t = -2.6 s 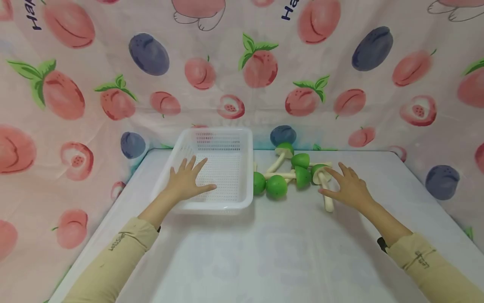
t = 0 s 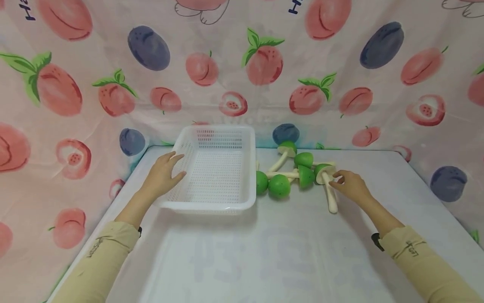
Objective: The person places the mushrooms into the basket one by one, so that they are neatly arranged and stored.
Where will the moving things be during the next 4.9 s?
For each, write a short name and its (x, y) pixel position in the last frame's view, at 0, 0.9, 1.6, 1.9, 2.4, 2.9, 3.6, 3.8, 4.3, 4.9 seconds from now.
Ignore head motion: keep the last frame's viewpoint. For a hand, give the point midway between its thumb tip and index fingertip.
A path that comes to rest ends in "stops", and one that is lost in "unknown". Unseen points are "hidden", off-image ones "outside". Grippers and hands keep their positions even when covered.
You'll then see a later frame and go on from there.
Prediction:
green-capped toy mushroom: (327, 180) (327, 180) (326, 180) (326, 179) (329, 178) (330, 171) (309, 158) (300, 152) (278, 143) (253, 132)
left hand: (185, 164) (187, 172) (188, 174) (187, 173) (187, 174) (183, 169) (184, 171) stops
right hand: (332, 180) (332, 181) (329, 179) (329, 179) (332, 179) (332, 172) (311, 158) (302, 153) (280, 143) (257, 134)

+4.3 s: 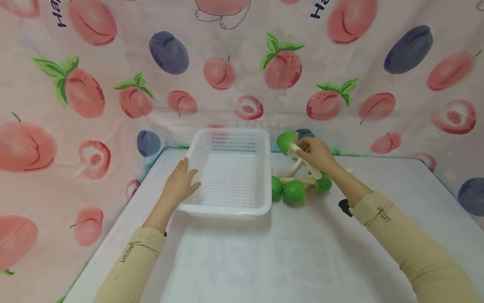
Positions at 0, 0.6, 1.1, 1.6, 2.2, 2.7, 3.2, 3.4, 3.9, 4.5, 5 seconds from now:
green-capped toy mushroom: (294, 148) (269, 136) (252, 132) (229, 130) (218, 134) (220, 143) (224, 150) (223, 152) (223, 155) (223, 158) (220, 155)
right hand: (297, 148) (273, 138) (257, 134) (235, 131) (223, 136) (223, 143) (227, 151) (227, 152) stops

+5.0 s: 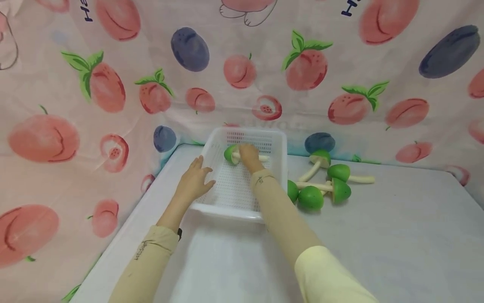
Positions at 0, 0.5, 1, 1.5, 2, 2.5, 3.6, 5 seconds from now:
right hand: (244, 155) (242, 151) (235, 142) (225, 134) (227, 127) (241, 126) (287, 148) (330, 188)

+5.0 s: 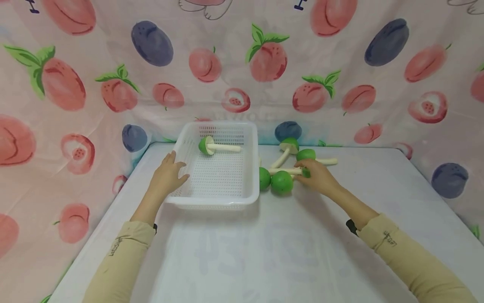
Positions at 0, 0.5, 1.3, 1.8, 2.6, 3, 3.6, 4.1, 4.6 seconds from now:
green-capped toy mushroom: (301, 171) (301, 171) (302, 173) (302, 173) (303, 168) (306, 165) (302, 159) (291, 155) (284, 150)
right hand: (296, 172) (307, 169) (304, 171) (305, 169) (308, 163) (311, 159) (307, 154) (297, 150) (288, 146)

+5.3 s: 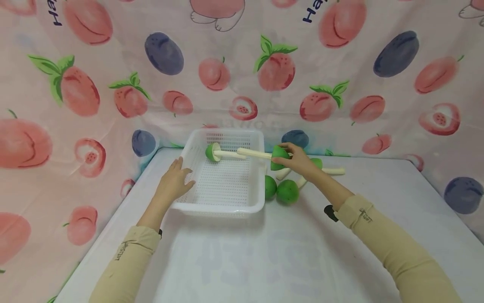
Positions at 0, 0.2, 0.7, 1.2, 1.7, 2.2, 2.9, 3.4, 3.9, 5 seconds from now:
green-capped toy mushroom: (272, 157) (267, 156) (261, 154) (253, 148) (242, 146) (226, 141) (221, 148) (228, 157) (230, 159) (231, 161)
right hand: (276, 152) (271, 152) (264, 150) (255, 144) (244, 142) (229, 136) (224, 143) (231, 154) stops

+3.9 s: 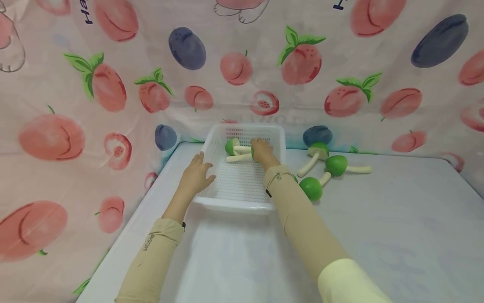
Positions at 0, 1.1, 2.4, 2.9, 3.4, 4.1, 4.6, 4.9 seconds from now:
green-capped toy mushroom: (250, 156) (251, 157) (261, 157) stops
right hand: (254, 150) (254, 148) (246, 139) (248, 139) (262, 141) (299, 163) (315, 175) (322, 178)

